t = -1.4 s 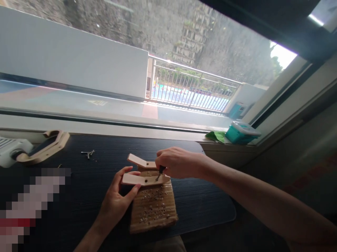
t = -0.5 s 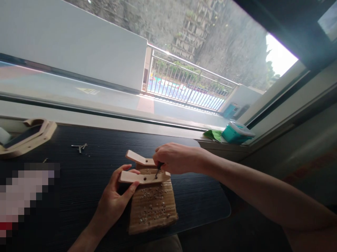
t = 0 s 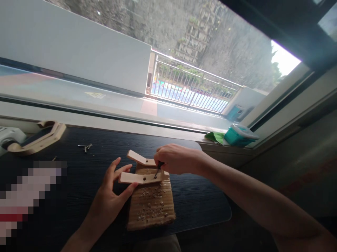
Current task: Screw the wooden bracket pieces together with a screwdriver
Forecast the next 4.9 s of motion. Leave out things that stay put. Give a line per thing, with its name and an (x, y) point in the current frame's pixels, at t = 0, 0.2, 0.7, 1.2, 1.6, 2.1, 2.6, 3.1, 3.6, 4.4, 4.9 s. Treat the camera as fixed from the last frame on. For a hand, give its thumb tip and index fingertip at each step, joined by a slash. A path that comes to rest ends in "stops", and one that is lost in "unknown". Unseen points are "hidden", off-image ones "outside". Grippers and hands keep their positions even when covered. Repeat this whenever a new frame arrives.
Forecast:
left hand: (134, 180)/(123, 159) (140, 182)/(142, 176) (154, 176)/(153, 183) (156, 178)/(154, 182) stops

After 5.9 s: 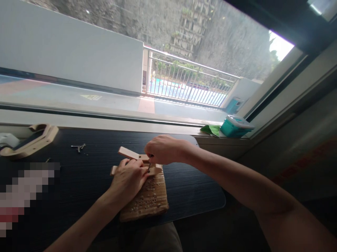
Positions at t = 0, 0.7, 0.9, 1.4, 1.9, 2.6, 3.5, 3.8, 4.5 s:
right hand: (153, 158)/(153, 160) (151, 159)/(151, 161) (150, 159)/(147, 155) (151, 156)/(151, 159) (147, 156)/(150, 160) (152, 156)/(150, 157) (148, 161)/(151, 163) (151, 153)/(152, 159) (149, 155)/(149, 158)

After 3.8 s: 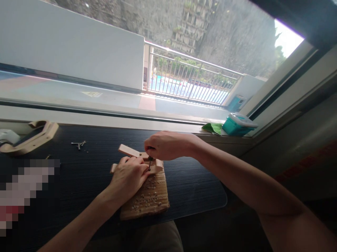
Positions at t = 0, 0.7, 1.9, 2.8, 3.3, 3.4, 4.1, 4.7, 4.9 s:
right hand: (152, 151)/(153, 157) (149, 154)/(150, 156) (154, 156)/(151, 159) (153, 153)/(153, 159) (156, 158)/(154, 159) (157, 159)/(157, 163) (155, 156)/(152, 155) (146, 153)/(148, 153) (148, 155)/(150, 154)

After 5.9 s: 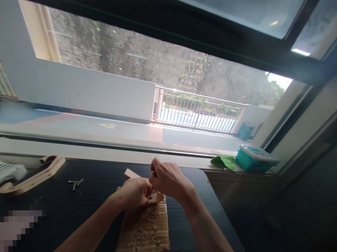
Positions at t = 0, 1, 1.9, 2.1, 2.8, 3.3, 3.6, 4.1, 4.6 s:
small black-handled screwdriver: (153, 186) (155, 179) stops
left hand: (148, 198)/(147, 198) (144, 197)/(149, 198) (149, 203)/(153, 201) (149, 203)/(155, 200) stops
right hand: (155, 172)/(153, 170) (152, 177)/(148, 169) (152, 177)/(146, 167) (151, 176)/(145, 170) (150, 176)/(144, 168) (153, 172)/(151, 170) (147, 173)/(144, 167) (151, 172)/(146, 163) (151, 169)/(148, 164)

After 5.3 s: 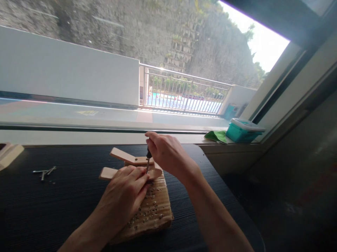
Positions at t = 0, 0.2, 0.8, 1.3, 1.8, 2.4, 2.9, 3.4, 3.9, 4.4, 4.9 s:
small black-handled screwdriver: (149, 153) (148, 153) (147, 153) (144, 155) (141, 157) (146, 153) (148, 150) (142, 155) (145, 153) (147, 152) (145, 154)
right hand: (148, 140)/(144, 139) (147, 142)/(141, 139) (144, 144)/(140, 140) (141, 145)/(137, 145) (139, 147)/(131, 144) (140, 143)/(142, 147) (141, 145)/(144, 143) (134, 150)/(133, 149) (139, 144)/(138, 144) (144, 143)/(142, 139) (138, 147)/(134, 145)

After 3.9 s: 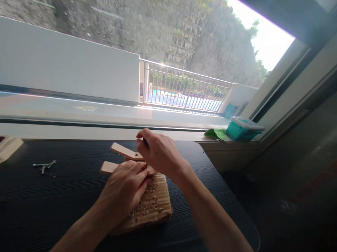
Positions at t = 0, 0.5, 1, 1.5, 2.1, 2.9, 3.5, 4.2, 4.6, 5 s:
small black-handled screwdriver: (146, 148) (148, 148) (145, 149) (144, 151) (147, 148) (146, 148) (149, 146) (154, 156) (147, 166) (146, 170)
left hand: (147, 177)/(152, 173) (148, 177)/(151, 173) (147, 178)/(151, 174) (147, 178)/(151, 175) (148, 178)/(151, 173) (147, 178)/(151, 173) (147, 178)/(151, 173) (146, 179)/(154, 172) (145, 182)/(153, 176) (145, 184)/(153, 178)
right hand: (140, 139)/(139, 139) (144, 139)/(142, 135) (139, 142)/(134, 140) (140, 146)/(131, 138) (142, 141)/(138, 136) (141, 142)/(137, 135) (144, 141)/(141, 132) (158, 158)/(156, 161) (151, 165)/(156, 167) (149, 165)/(155, 171)

